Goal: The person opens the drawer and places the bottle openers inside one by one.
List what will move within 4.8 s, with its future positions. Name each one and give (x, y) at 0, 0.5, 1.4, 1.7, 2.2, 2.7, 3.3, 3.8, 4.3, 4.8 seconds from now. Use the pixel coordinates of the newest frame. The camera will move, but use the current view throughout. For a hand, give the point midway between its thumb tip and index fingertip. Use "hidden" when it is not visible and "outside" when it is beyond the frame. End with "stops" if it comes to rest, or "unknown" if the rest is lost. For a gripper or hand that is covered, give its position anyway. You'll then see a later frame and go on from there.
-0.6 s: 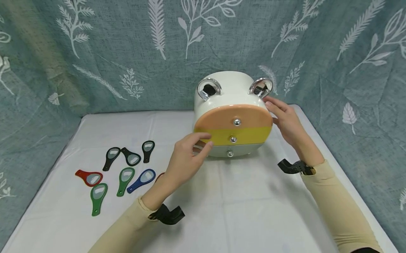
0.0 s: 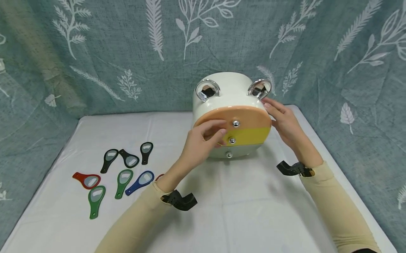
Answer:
orange top drawer: (233, 117) (234, 117) (236, 121) (237, 124) (239, 129) (238, 133) stops
left hand: (218, 128) (225, 127) (230, 129) (232, 133) (234, 140) (234, 144) (232, 144) (208, 161) (149, 165) (146, 179)
right hand: (254, 103) (255, 103) (255, 105) (255, 106) (257, 109) (258, 112) stops

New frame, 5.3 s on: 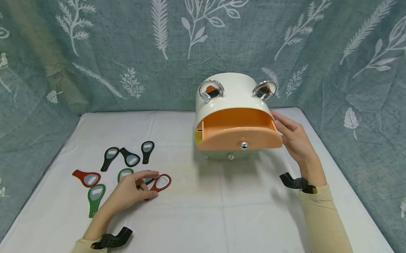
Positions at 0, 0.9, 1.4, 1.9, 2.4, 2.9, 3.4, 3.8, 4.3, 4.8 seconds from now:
red bottle opener: (159, 184) (161, 184) (161, 187) (162, 189) (163, 191) (163, 189) (164, 186) (161, 177) (165, 136) (214, 121)
left hand: (153, 182) (153, 183) (152, 184) (153, 188) (153, 188) (156, 189) (156, 185) (152, 177) (152, 140) (200, 125)

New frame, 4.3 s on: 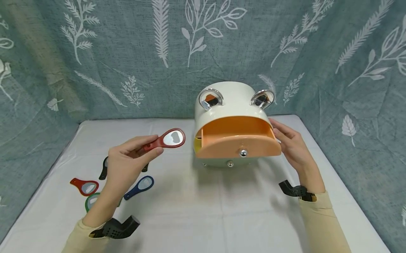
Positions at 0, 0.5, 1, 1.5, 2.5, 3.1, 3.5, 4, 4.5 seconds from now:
red bottle opener: (166, 141) (214, 126) (226, 126) (218, 138) stops
left hand: (154, 143) (201, 128) (215, 127) (212, 123) (133, 175) (132, 181) (134, 181) (134, 184) (134, 187)

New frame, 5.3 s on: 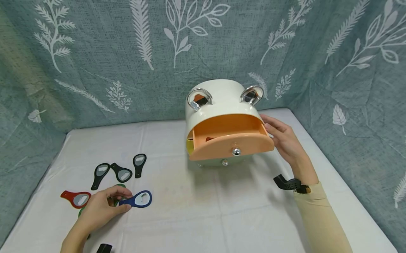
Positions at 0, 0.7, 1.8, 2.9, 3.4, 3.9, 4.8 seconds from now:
blue bottle opener: (136, 200) (139, 197) (138, 192) (137, 189) (136, 185) (133, 168) (175, 132)
left hand: (127, 198) (129, 197) (129, 192) (127, 189) (123, 184) (117, 170) (155, 135)

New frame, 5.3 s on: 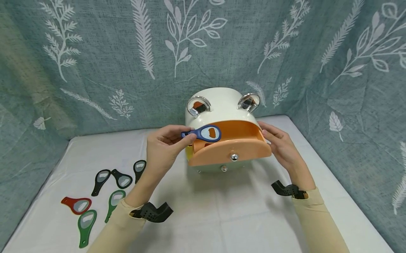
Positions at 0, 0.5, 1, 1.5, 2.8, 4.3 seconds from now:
left hand: (185, 132) (176, 130) (143, 151) (128, 162) (132, 173) (135, 175)

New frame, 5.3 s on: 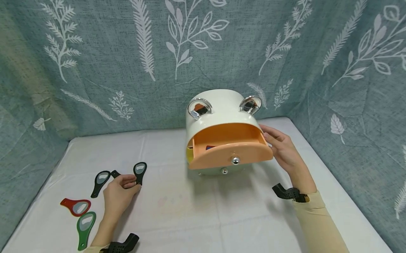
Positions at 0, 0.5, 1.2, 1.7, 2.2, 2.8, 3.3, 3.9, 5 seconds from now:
black bottle opener: (140, 172) (140, 172) (149, 176) (150, 178) (151, 179) (147, 180) (146, 179) (146, 179) (143, 170)
left hand: (132, 179) (132, 179) (133, 180) (135, 181) (140, 183) (139, 182) (139, 181) (139, 181) (133, 171)

